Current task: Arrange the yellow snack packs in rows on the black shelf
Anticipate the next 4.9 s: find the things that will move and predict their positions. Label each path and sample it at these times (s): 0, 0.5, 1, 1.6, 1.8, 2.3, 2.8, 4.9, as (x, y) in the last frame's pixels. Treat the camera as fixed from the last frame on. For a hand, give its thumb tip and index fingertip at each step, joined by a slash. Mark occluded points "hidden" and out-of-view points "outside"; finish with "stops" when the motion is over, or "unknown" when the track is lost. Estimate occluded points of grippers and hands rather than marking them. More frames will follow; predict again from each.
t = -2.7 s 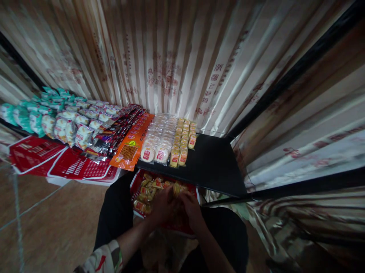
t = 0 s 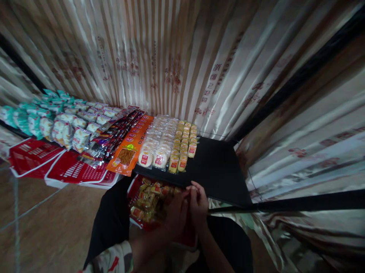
yellow snack pack: hidden hidden hidden (173, 197) (178, 199) (197, 172) (195, 155) (191, 156)

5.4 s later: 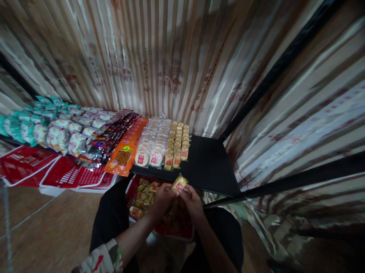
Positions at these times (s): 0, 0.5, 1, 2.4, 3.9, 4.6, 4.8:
yellow snack pack: (180, 184) (182, 190) (188, 172) (185, 157) stops
yellow snack pack: hidden hidden hidden hidden (158, 195) (182, 175) (185, 170)
left hand: (176, 190)/(174, 188) (177, 192)/(179, 179) (181, 179)/(182, 166) (170, 199)/(174, 198) (156, 195)/(157, 193) (177, 184)/(178, 177) (180, 180)/(180, 172)
right hand: (179, 189)/(180, 185) (185, 191)/(193, 178) (190, 173)/(191, 170) (178, 184)/(175, 182) (163, 193)/(163, 189) (184, 181)/(184, 176) (186, 175)/(186, 171)

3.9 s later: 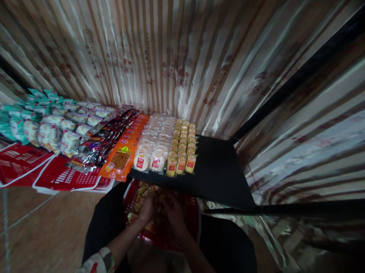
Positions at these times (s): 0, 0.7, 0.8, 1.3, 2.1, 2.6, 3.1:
yellow snack pack: (159, 202) (187, 184) (190, 178) (190, 170) (189, 165) stops
left hand: (156, 202)/(158, 199) (181, 196)/(182, 186) (184, 191)/(185, 180) (187, 187)/(190, 176) (191, 184)/(195, 175) (184, 183)/(191, 174) (186, 183)/(192, 173)
right hand: (165, 201)/(165, 195) (190, 192)/(189, 186) (192, 185)/(192, 179) (194, 176)/(194, 170) (198, 160)/(196, 155) unknown

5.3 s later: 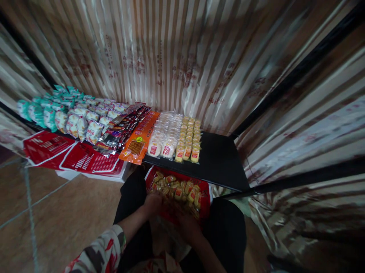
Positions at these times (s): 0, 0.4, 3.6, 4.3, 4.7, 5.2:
right hand: (175, 223)/(170, 205) (182, 221)/(173, 206) unknown

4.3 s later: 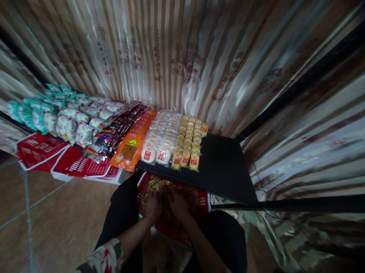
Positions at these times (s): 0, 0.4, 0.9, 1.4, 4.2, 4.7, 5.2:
yellow snack pack: hidden hidden (167, 198) (195, 198) (204, 134) stops
right hand: (170, 196)/(168, 189) (166, 197)/(160, 191) (175, 201)/(172, 191) (193, 198)/(190, 189) (173, 188)/(171, 182) unknown

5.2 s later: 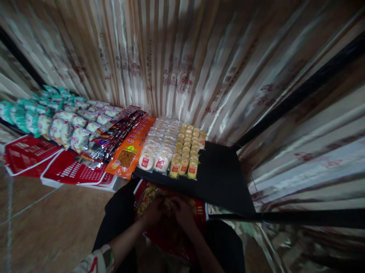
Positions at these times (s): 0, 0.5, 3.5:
yellow snack pack: (168, 203) (188, 199) (202, 147)
right hand: (173, 202)/(170, 200) (192, 209)/(191, 197) (150, 202)/(146, 199)

